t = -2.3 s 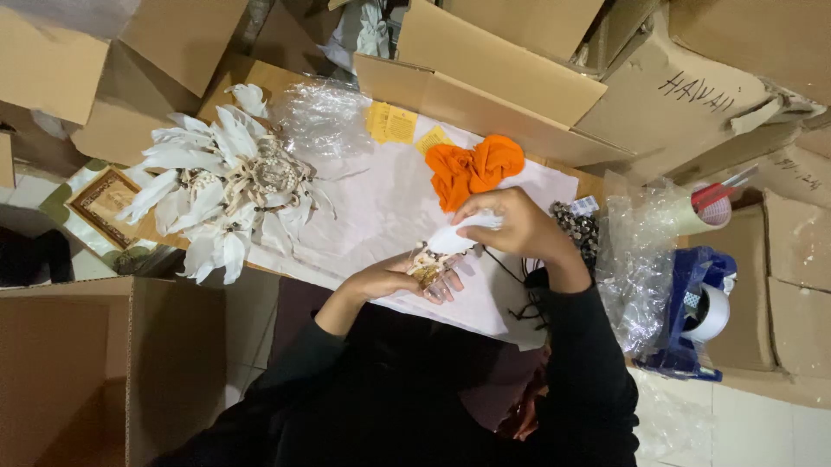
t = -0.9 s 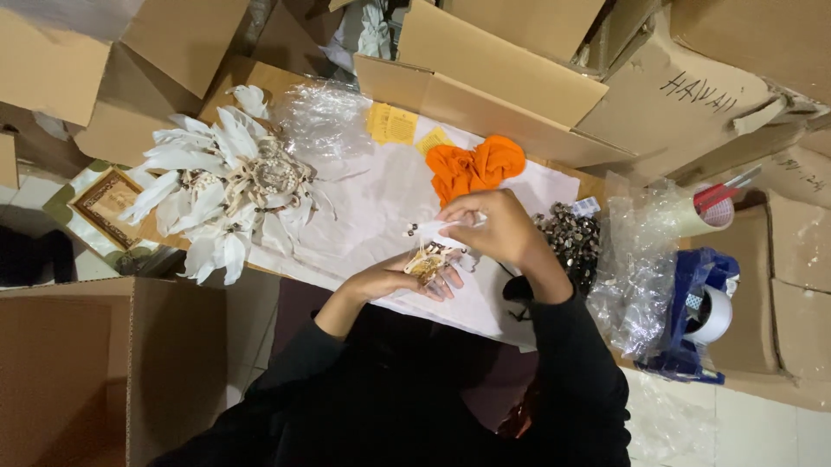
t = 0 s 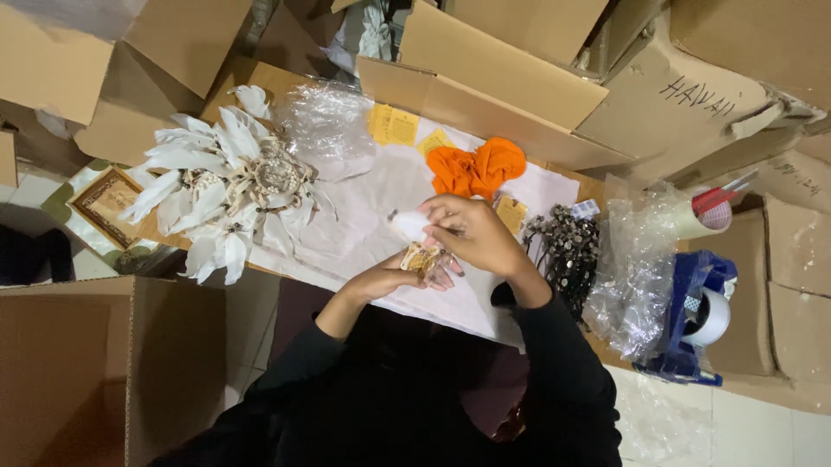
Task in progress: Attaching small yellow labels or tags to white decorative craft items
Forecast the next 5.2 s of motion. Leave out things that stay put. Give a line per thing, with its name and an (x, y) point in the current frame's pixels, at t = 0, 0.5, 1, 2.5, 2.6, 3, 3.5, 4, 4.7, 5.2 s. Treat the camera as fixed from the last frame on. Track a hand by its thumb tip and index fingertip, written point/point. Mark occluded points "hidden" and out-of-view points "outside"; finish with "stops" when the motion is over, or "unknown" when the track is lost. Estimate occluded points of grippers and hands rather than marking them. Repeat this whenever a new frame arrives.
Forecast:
white feather dreamcatcher: (417, 241) (425, 244) (427, 254) (421, 269) (421, 268) (418, 275) (425, 262) (419, 267) (417, 266) (420, 260)
small clear plastic bag with yellow label: (423, 265) (424, 267) (428, 275) (413, 282) stops
left hand: (429, 284)/(454, 255) (430, 287)/(447, 248) (430, 292)/(451, 251) (422, 280)/(446, 239) (421, 281)/(447, 240) (416, 278)/(442, 239) (416, 278)/(448, 233) stops
right hand: (429, 235)/(418, 210) (444, 245)/(430, 222) (435, 246)/(422, 219) (429, 251)/(424, 259) (438, 246)/(427, 248) (431, 258)/(420, 261) (461, 240)/(458, 233) (440, 253)/(434, 245) (435, 256)/(429, 251) (434, 231)/(428, 215)

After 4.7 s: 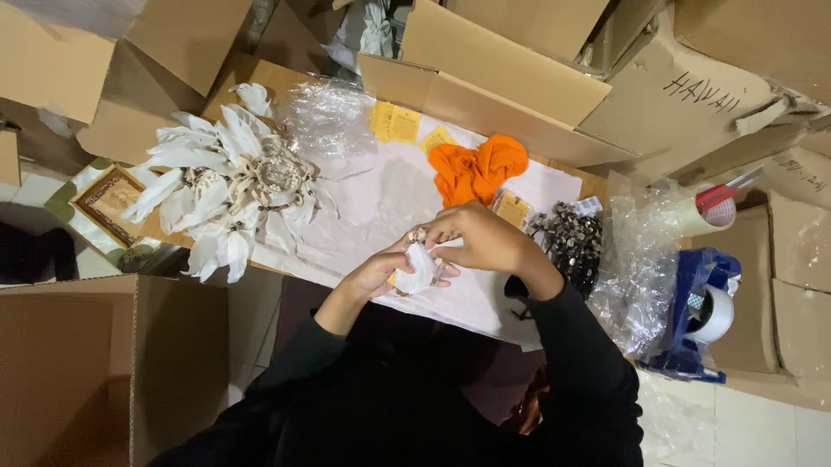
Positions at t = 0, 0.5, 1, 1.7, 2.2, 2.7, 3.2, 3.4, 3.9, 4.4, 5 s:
white feather dreamcatcher: (417, 266) (420, 259) (426, 248) (420, 250) (425, 251) (426, 247) (437, 240) (436, 242) (431, 246) (429, 251) (431, 254)
small clear plastic bag with yellow label: (410, 282) (410, 281) (415, 277) (417, 275) (420, 273) (422, 275) (423, 270) (421, 270) (418, 275) stops
left hand: (411, 273)/(438, 234) (411, 278)/(443, 231) (412, 276)/(448, 234) (411, 268)/(438, 227) (413, 275)/(443, 225) (415, 279)/(448, 234) (414, 273)/(447, 231) (413, 270)/(446, 232) (411, 272)/(448, 240) (402, 273)/(448, 250) (404, 277)/(450, 251)
right hand: (435, 256)/(429, 250) (433, 230)/(427, 215) (458, 202)/(450, 191) (441, 252)/(426, 212) (435, 218)/(431, 200) (432, 219)/(432, 193) (448, 189)/(457, 175) (451, 192)/(448, 180) (457, 212)/(437, 215) (453, 227)/(436, 231) (461, 226)/(434, 225)

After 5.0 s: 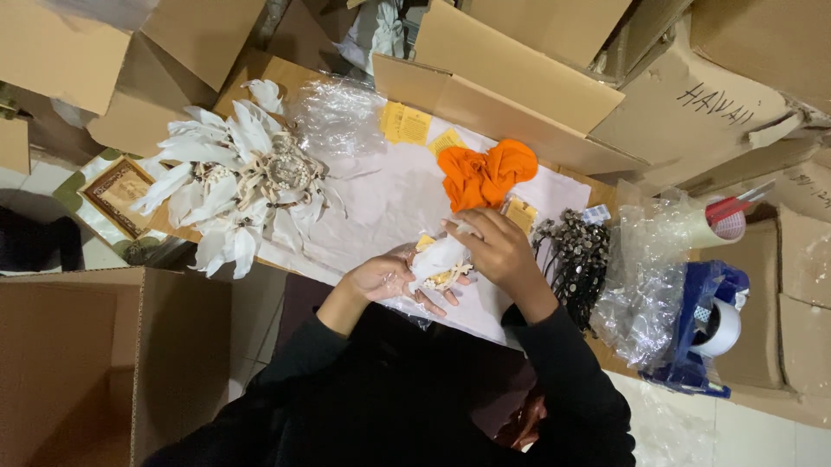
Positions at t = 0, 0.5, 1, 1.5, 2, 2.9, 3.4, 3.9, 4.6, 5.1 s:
left hand: (411, 279)/(458, 255) (413, 277)/(459, 254) (415, 279)/(459, 247) (416, 283)/(458, 249) (415, 281)/(458, 248) (417, 280)/(459, 252) (419, 280)/(457, 248) (420, 276)/(452, 239) (419, 272)/(448, 231) (419, 271)/(450, 232)
right hand: (471, 230)/(444, 228) (483, 211)/(483, 192) (480, 208)/(457, 216) (461, 215)/(448, 202) (455, 234)/(434, 220) (455, 236)/(455, 237) (435, 258)/(425, 236) (441, 243)/(444, 229) (494, 225)/(469, 222) (491, 216)/(512, 194)

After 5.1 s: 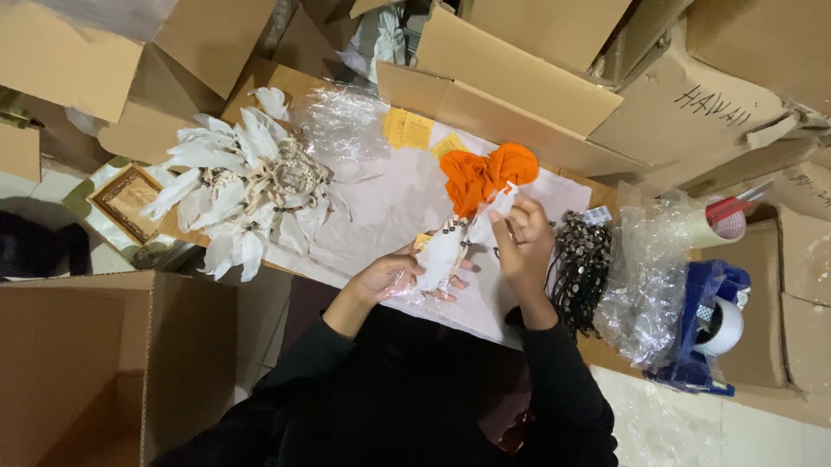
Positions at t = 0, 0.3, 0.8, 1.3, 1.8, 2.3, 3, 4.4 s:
right hand: (493, 217)/(513, 197) (487, 219)/(482, 207) (484, 220)/(476, 207) (504, 227)/(517, 210) (469, 229)/(484, 222) (479, 218)/(479, 198) (449, 244)/(445, 224) (453, 217)/(446, 222)

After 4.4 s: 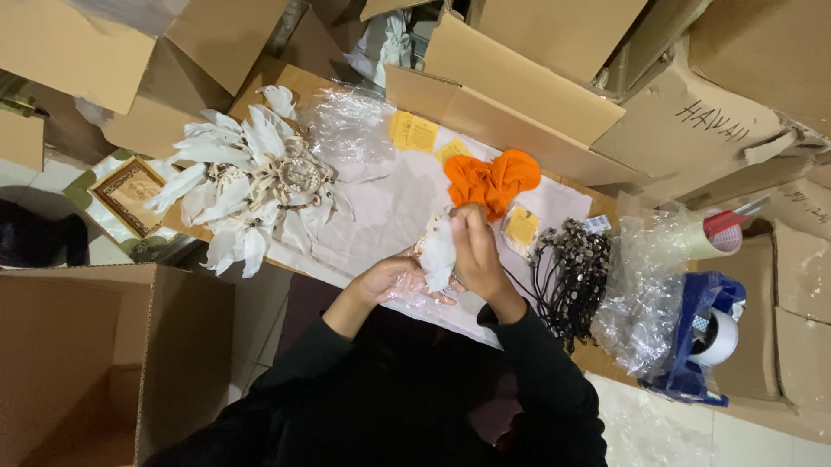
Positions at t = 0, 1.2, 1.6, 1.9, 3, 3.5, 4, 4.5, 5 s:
white feather dreamcatcher: (438, 253) (436, 258) (434, 257) (434, 258) (435, 254) (438, 262) (431, 276) (435, 280) (443, 275)
left hand: (427, 274)/(455, 243) (423, 277)/(457, 249) (424, 280)/(457, 252) (424, 281)/(458, 256) (425, 279)/(459, 246) (432, 277)/(461, 247) (427, 271)/(448, 241) (436, 285)/(453, 237) (436, 296)/(453, 242)
right hand: (458, 220)/(451, 225) (447, 257)/(442, 238) (440, 272)/(438, 273) (440, 273)/(442, 260) (450, 238)/(455, 222) (445, 241)/(443, 229) (444, 263)/(436, 257) (445, 261)/(438, 254) (449, 257)/(441, 248)

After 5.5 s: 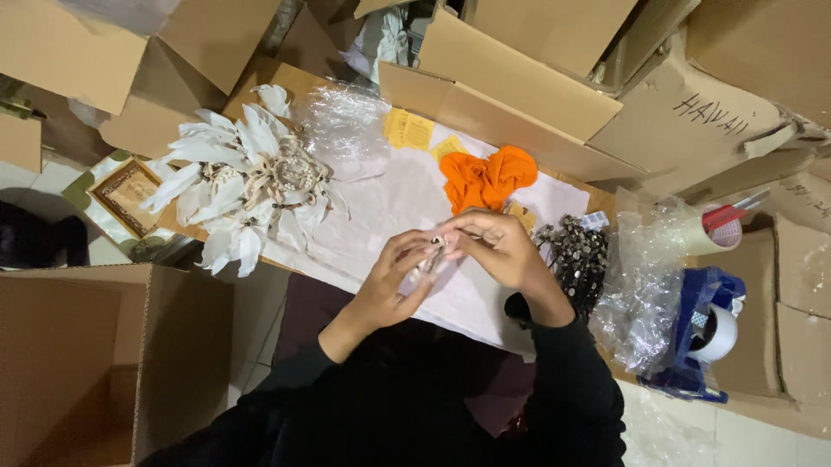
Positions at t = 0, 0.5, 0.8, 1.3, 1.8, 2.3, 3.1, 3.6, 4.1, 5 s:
white feather dreamcatcher: (430, 261) (421, 260) (428, 249) (423, 274) (422, 280) (421, 280) (427, 268) (431, 264) (434, 267) (433, 256)
small clear plastic bag with yellow label: (427, 267) (423, 277) (426, 251) (419, 278) (417, 287) (409, 292) (415, 275) (419, 270) (422, 274) (423, 267)
left hand: (433, 279)/(435, 250) (415, 269)/(422, 241) (408, 250)/(416, 241) (415, 263)/(418, 263) (416, 268)/(421, 269) (417, 252)/(425, 254) (417, 226)/(422, 226) (423, 227)/(431, 227) (427, 228)/(436, 225) (423, 220)/(431, 216)
right hand: (453, 238)/(438, 230) (449, 260)/(447, 245) (439, 261)/(443, 255) (441, 282)/(447, 281) (446, 288)/(448, 287) (443, 274)/(449, 275) (440, 255)/(448, 257) (447, 259)/(454, 262) (447, 259)/(453, 258) (455, 237)/(465, 236)

